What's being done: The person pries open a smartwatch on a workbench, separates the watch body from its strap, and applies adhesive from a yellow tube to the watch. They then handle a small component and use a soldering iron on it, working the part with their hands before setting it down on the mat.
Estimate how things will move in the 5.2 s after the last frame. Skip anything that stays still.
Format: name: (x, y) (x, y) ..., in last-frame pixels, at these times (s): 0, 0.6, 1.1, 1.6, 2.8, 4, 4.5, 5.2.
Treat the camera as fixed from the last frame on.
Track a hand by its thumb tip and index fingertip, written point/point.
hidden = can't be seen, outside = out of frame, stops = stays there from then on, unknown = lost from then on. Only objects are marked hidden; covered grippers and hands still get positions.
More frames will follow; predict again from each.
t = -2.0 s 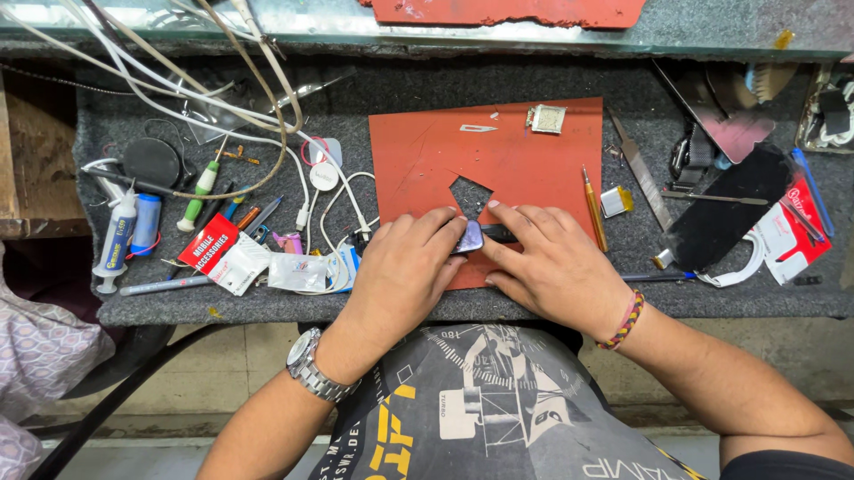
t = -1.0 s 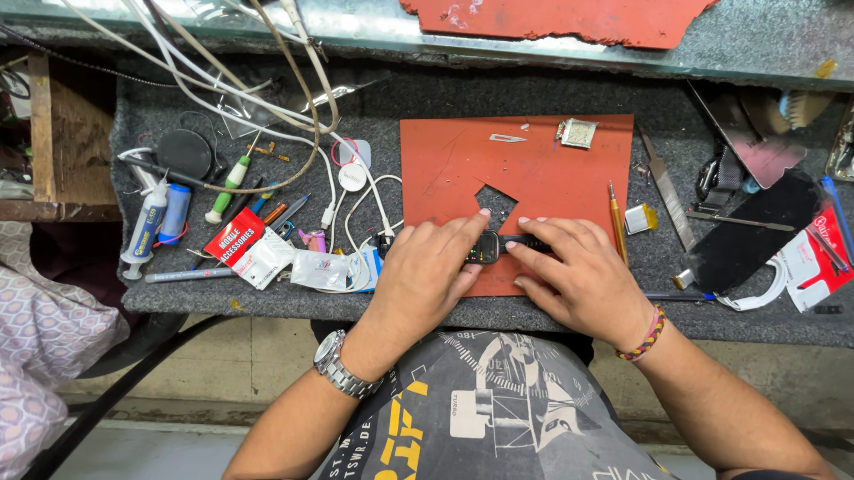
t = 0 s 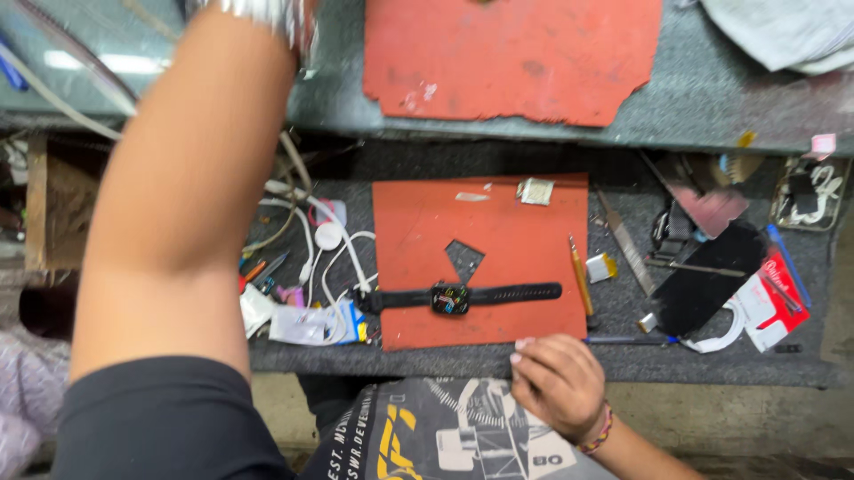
yellow adhesive tube: hidden hidden (581, 259) (567, 327) (527, 354) (527, 310) (525, 302) (509, 307)
right hand: (517, 365)/(518, 358) (520, 368)/(523, 361) (548, 380)/(593, 309) (582, 347)/(589, 319) (548, 376)/(542, 374) (540, 321)/(538, 297) (539, 308)/(539, 289) (522, 312)/(522, 299)

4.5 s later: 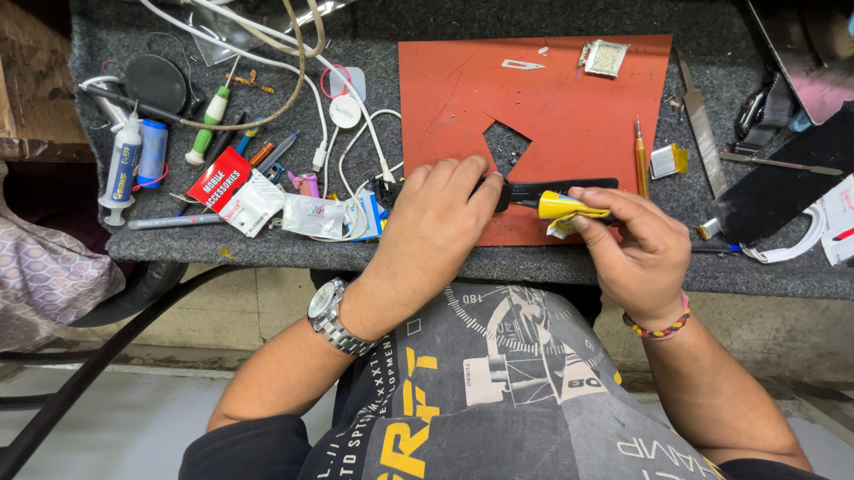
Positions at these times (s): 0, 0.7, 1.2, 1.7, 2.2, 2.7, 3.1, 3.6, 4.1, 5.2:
yellow adhesive tube: (566, 209) (548, 214) (545, 214) (546, 209) (547, 199) (552, 178) (537, 177) (495, 186) (483, 201) (497, 177)
left hand: (480, 211)/(494, 177) (476, 222)/(484, 172) (480, 222)/(489, 170) (481, 221)/(490, 170) (480, 221)/(490, 165) (487, 217)/(495, 161) (487, 228)/(464, 157) (475, 222)/(439, 147) (463, 223)/(440, 146) (464, 224)/(444, 148)
right hand: (581, 216)/(584, 195) (562, 220)/(565, 205) (560, 219)/(561, 208) (564, 214)/(564, 204) (567, 203)/(567, 194) (574, 183)/(577, 171) (561, 178)/(561, 154) (528, 183)/(512, 167) (518, 194)/(500, 184) (537, 176)/(520, 163)

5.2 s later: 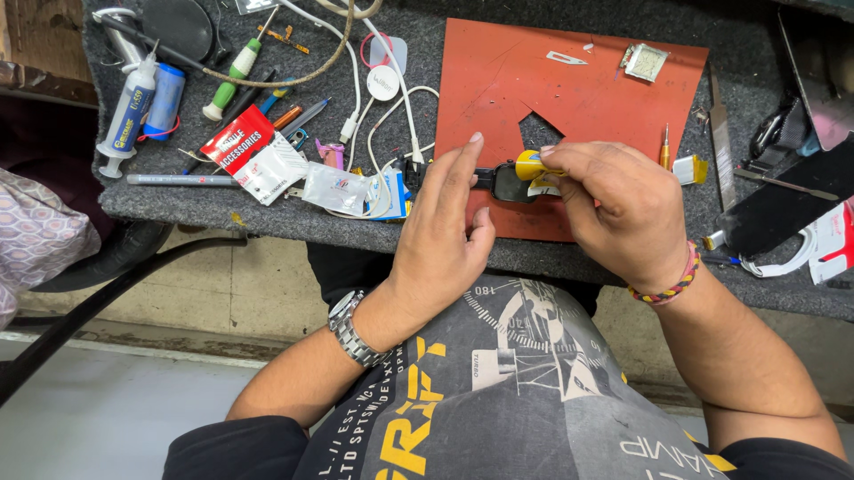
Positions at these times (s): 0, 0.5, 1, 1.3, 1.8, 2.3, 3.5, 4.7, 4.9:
black smartwatch with strap: (512, 183) (515, 183) (518, 185) (515, 182) (514, 180) (511, 196) (502, 205) (529, 228) (531, 231)
yellow adhesive tube: (536, 168) (554, 171) (630, 166) (640, 153) (640, 176) (640, 176) (614, 165) (607, 162) (607, 162)
left hand: (480, 216)/(474, 135) (481, 214)/(476, 137) (508, 220)/(520, 160) (516, 210)/(528, 179) (514, 202)/(520, 184) (500, 209)/(538, 125) (494, 218)/(494, 118) (523, 243)/(541, 146) (523, 248)/(538, 167)
right hand: (563, 173)/(551, 158) (575, 175)/(565, 162) (633, 161)/(646, 128) (652, 161)/(690, 114) (692, 172)/(718, 148) (531, 217)/(533, 175) (585, 206)/(603, 155) (540, 245)/(536, 215) (548, 233)/(540, 211)

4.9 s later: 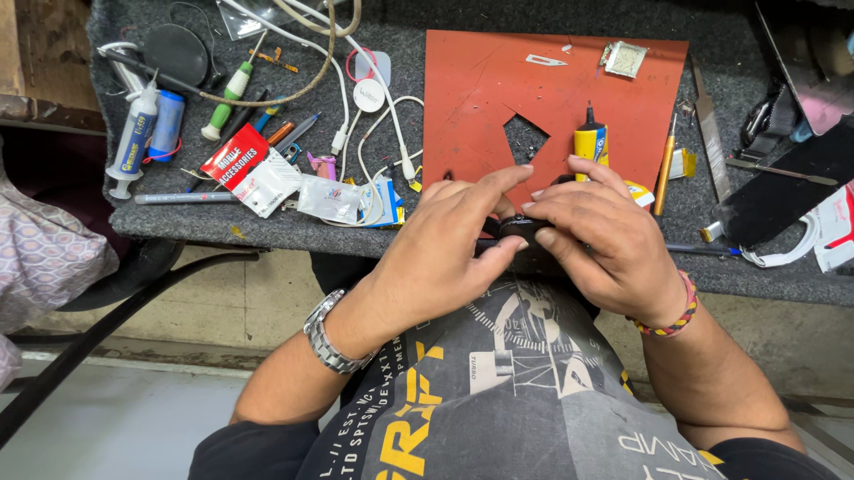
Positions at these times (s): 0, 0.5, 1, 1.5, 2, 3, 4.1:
black smartwatch with strap: (523, 229) (549, 240) (545, 230) (497, 205) (481, 191) (470, 195) (524, 245)
yellow adhesive tube: (591, 152) (591, 152) (591, 152) (591, 152) (591, 152) (736, 125) (731, 132)
left hand: (516, 247)/(524, 167) (530, 256)/(541, 184) (526, 255)/(534, 205) (486, 227)/(490, 193) (467, 210)/(465, 177) (455, 214)/(457, 186) (505, 264)/(512, 228)
right hand: (541, 231)/(532, 210) (548, 252)/(562, 198) (550, 246)/(566, 204) (593, 225)/(603, 190) (647, 243)/(647, 229) (708, 193)/(703, 166) (533, 254)/(551, 239)

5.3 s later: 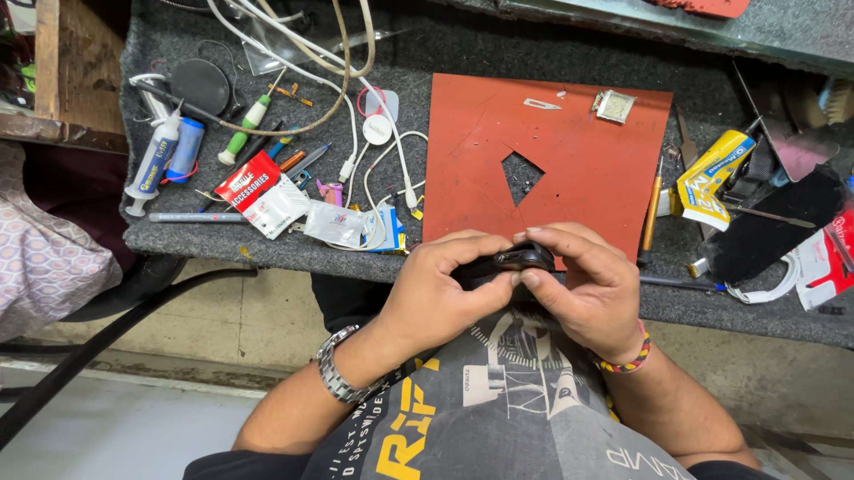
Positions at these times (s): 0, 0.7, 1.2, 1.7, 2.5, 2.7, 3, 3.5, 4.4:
black smartwatch with strap: (522, 259) (529, 270) (521, 262) (524, 258) (511, 242) (505, 237) (505, 240) (525, 255) (541, 263)
left hand: (509, 282)/(514, 249) (511, 286)/(519, 250) (504, 277)/(507, 250) (515, 281)/(512, 236) (501, 260)/(499, 229) (497, 255)/(493, 225) (499, 256)/(496, 227) (512, 275)/(516, 244) (521, 280)/(528, 252)
right hand: (527, 277)/(531, 235) (534, 292)/(543, 254) (532, 282)/(530, 246) (534, 272)/(535, 240) (542, 278)/(540, 235) (530, 306)/(530, 269) (566, 289)/(550, 266) (543, 278)/(552, 231) (544, 284)/(581, 245)

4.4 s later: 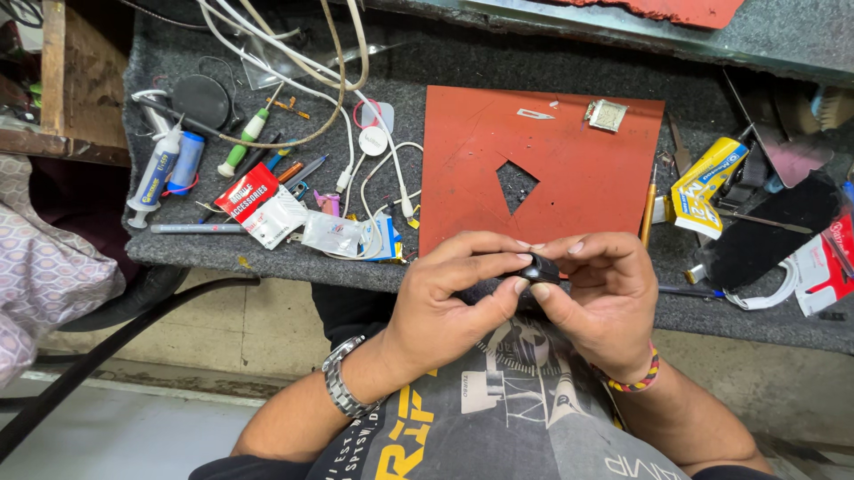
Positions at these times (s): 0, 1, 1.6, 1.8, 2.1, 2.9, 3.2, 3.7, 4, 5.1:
black smartwatch with strap: (536, 271) (542, 258) (540, 255) (533, 256) (541, 256) (582, 227) (575, 229) (562, 229) (550, 237) (572, 225)
left hand: (516, 287)/(523, 260) (521, 289)/(519, 243) (489, 263)/(517, 234) (509, 265)/(517, 238) (519, 265)/(533, 236) (437, 267)/(460, 253) (396, 184)/(383, 152) (508, 261)/(489, 240) (531, 265)/(526, 224) (494, 248)/(488, 246)
right hand: (541, 291)/(577, 253) (559, 262)/(591, 242) (561, 249)/(584, 234) (549, 257)/(575, 238) (551, 260)/(583, 240) (603, 228)/(633, 218) (593, 226)/(623, 215) (580, 224)/(607, 208) (566, 234)/(593, 219) (589, 220)/(616, 206)

